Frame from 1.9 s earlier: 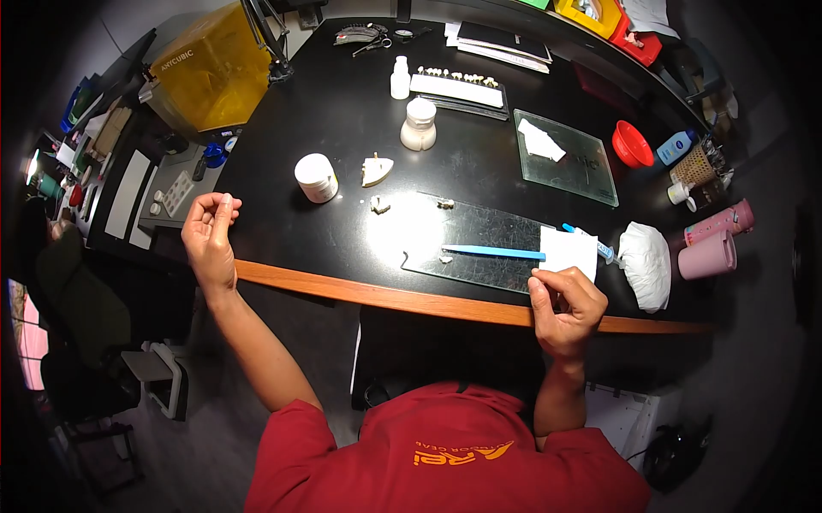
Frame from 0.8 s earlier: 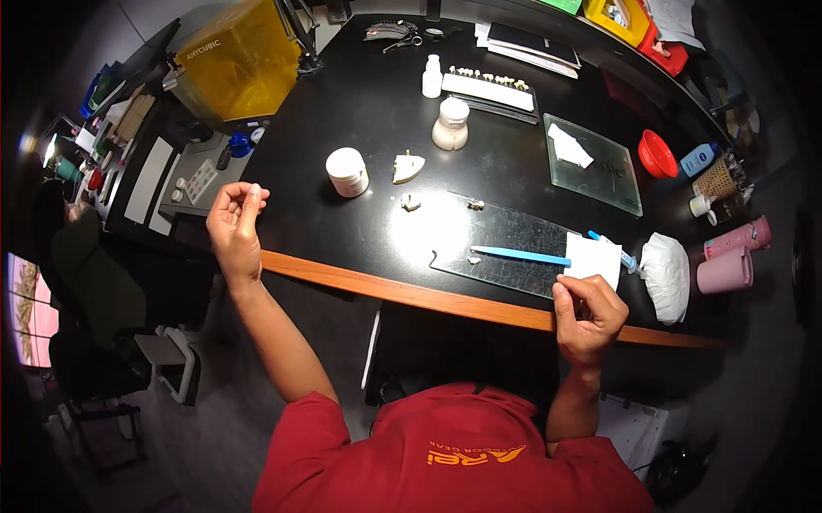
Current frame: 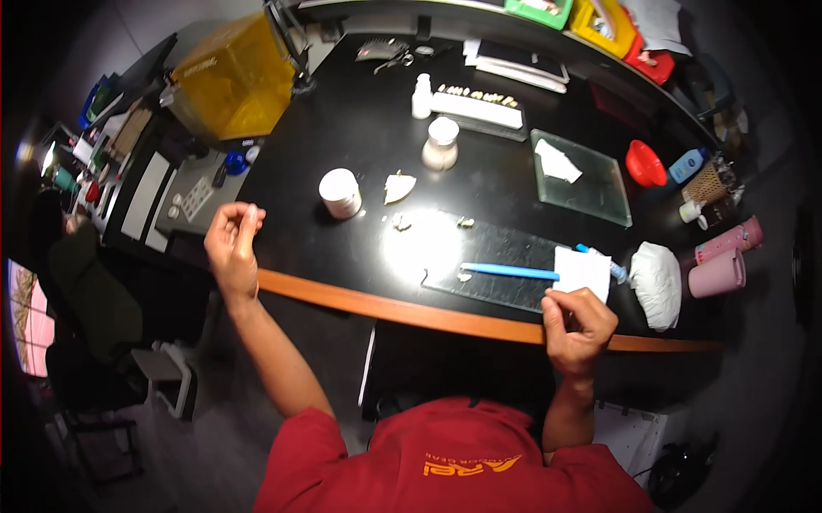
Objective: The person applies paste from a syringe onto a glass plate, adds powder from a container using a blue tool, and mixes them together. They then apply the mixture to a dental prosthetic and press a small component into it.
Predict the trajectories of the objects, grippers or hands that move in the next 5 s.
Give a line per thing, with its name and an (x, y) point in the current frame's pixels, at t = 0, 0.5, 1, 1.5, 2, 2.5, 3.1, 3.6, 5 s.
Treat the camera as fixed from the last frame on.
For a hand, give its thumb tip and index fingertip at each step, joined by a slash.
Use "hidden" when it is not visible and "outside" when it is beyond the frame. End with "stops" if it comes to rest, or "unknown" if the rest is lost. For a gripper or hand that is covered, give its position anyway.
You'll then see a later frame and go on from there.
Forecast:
right hand: (548, 301)/(550, 295) (547, 303)/(550, 297) (549, 304)/(552, 298) (548, 302)/(550, 296) (547, 300)/(549, 293) (547, 301)/(548, 294) (548, 301)/(549, 294) (547, 302)/(548, 294) (661, 84)/(662, 83)

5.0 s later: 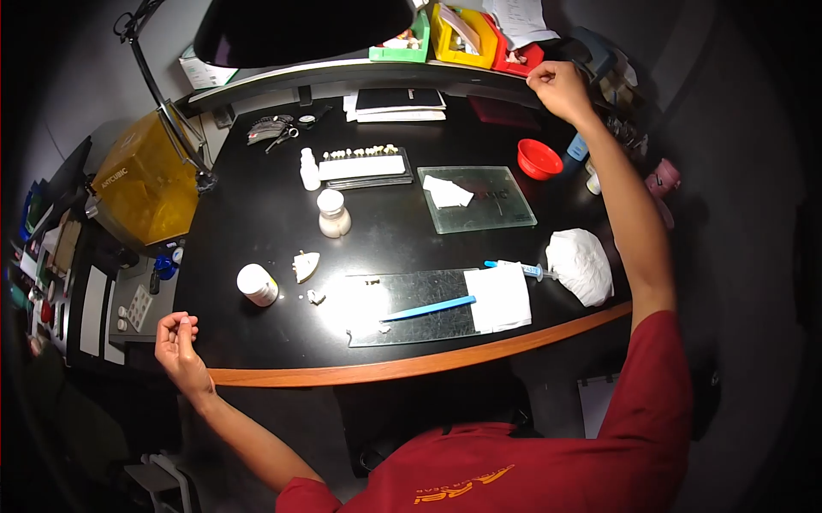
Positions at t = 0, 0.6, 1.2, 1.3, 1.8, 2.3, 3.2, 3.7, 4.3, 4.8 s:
partial dental arch model with pink gums: (516, 56) (513, 58) (534, 69) (518, 109) (461, 268) (462, 270) (470, 280) (476, 280) (466, 292) (464, 295)
right hand: (529, 80)/(530, 79) (508, 58)/(513, 60) (542, 75)/(539, 69) (536, 118)/(531, 108) (487, 286)/(479, 275) (485, 290)/(478, 280) (491, 299)/(486, 291) (498, 297)/(495, 291) (492, 308)/(482, 299) (491, 311)/(480, 301)

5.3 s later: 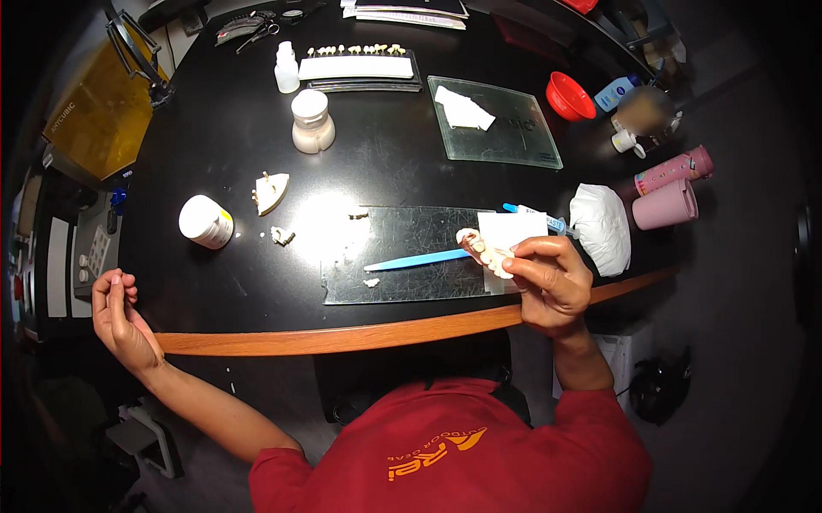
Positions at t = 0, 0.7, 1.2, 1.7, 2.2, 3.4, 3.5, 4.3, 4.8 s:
partial dental arch model with pink gums: (485, 251) (497, 238) (499, 234) (477, 255) (405, 305) (125, 370) (100, 370) (76, 411) (71, 412)
right hand: (510, 271)/(505, 260) (519, 265)/(518, 256) (526, 259)/(521, 253) (506, 277)/(510, 272) (438, 317)/(437, 312) (382, 354)/(372, 351) stops

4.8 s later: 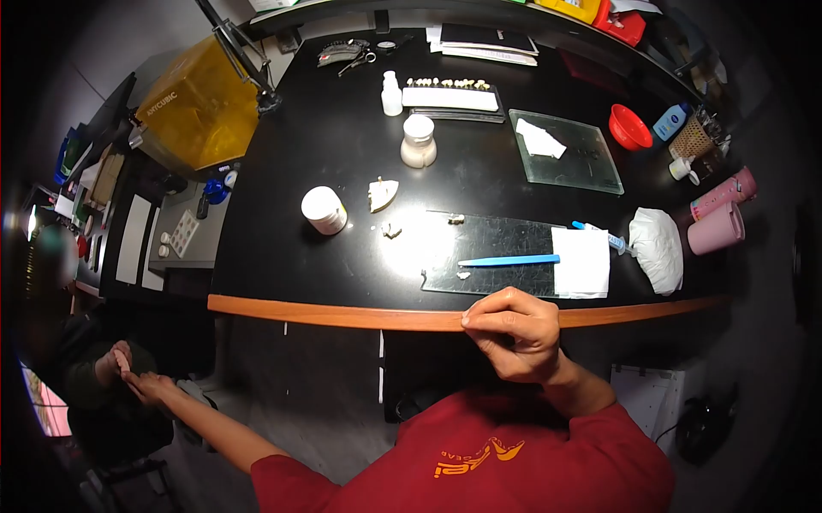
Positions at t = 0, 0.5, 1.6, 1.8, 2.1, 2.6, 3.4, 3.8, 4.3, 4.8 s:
full-arch white plaster dental cast: hidden hidden hidden hidden hidden hidden hidden hidden (559, 175) (484, 254)
tiny dental crown: hidden hidden (462, 281) (467, 275) (490, 264) hidden hidden hidden hidden (455, 270)
left hand: (123, 371)/(121, 366) (111, 358)/(111, 352) (362, 225)/(456, 194) (371, 242)/(458, 195) (476, 272)/(486, 237) (428, 272)/(423, 263) (419, 270)/(411, 268) (424, 279)/(409, 271) (409, 279)/(398, 271) (456, 276)/(418, 218)
right hand: (470, 328)/(468, 323) (467, 327)/(464, 322) (475, 305)/(470, 286) (478, 290)/(476, 277) (494, 284)/(495, 271) (514, 121)/(510, 108) outside outside (594, 191)/(586, 181) (514, 264)/(503, 250)

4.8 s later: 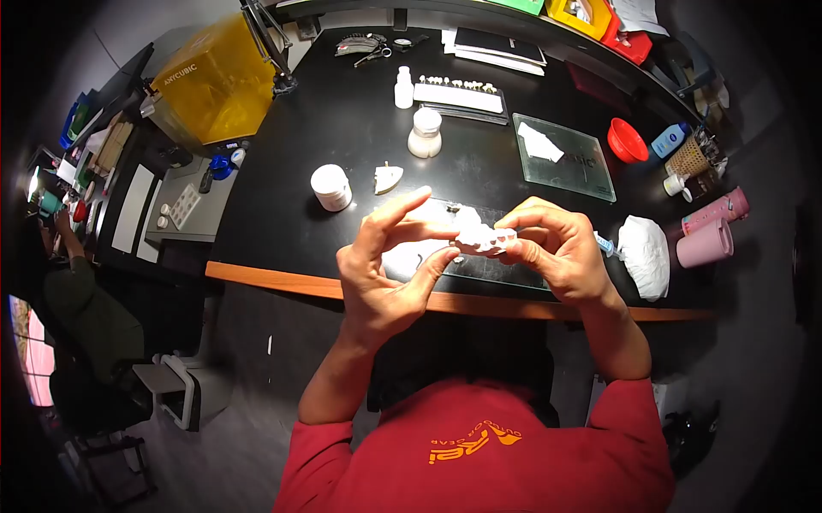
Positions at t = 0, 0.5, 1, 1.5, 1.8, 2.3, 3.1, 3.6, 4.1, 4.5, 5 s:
full-arch white plaster dental cast: (480, 235) (480, 233) (485, 237) (491, 246) (491, 243) (542, 18) hidden hidden hidden hidden hidden
tiny dental crown: (453, 244) (482, 255) hidden hidden hidden hidden hidden hidden hidden hidden hidden
left hand: (453, 252)/(424, 192) (479, 261)/(455, 186) (477, 264)/(453, 190) (483, 273)/(452, 203) (480, 278)/(461, 214) (321, 238)/(316, 218) (321, 253)/(331, 250) (329, 248)/(336, 251) (336, 246)/(339, 255) (340, 248)/(331, 277) (333, 242)/(326, 277)
right hand: (508, 246)/(498, 233) (503, 260)/(499, 240) (505, 269)/(508, 251) (507, 277)/(512, 262) (510, 281)/(516, 258) (557, 36)/(556, 23) outside outside (553, 27)/(551, 11) (553, 264)/(545, 253) (447, 473)/(368, 446)

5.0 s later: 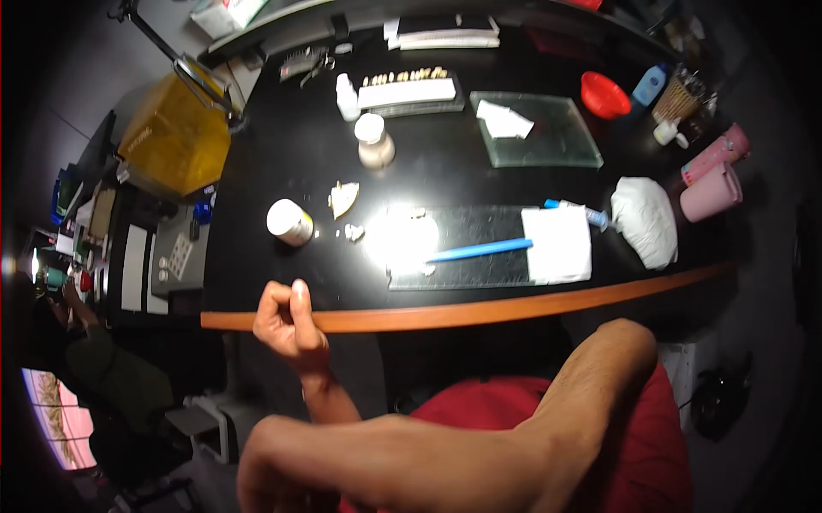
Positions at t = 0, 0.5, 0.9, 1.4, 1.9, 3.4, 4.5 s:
partial dental arch model with pink gums: hidden hidden hidden hidden hidden (167, 385) (466, 331)
left hand: (295, 281)/(295, 317) (272, 297)/(296, 316) (281, 287)/(292, 295) (311, 272)/(301, 279) (171, 388)/(164, 353) (161, 386)/(153, 378) (455, 309)/(480, 320)
right hand: outside/(257, 507) (564, 270)/(562, 265) (590, 258)/(590, 257) (554, 259)/(552, 253) (543, 256)/(541, 251) (552, 261)/(547, 257) (482, 318)/(458, 296)

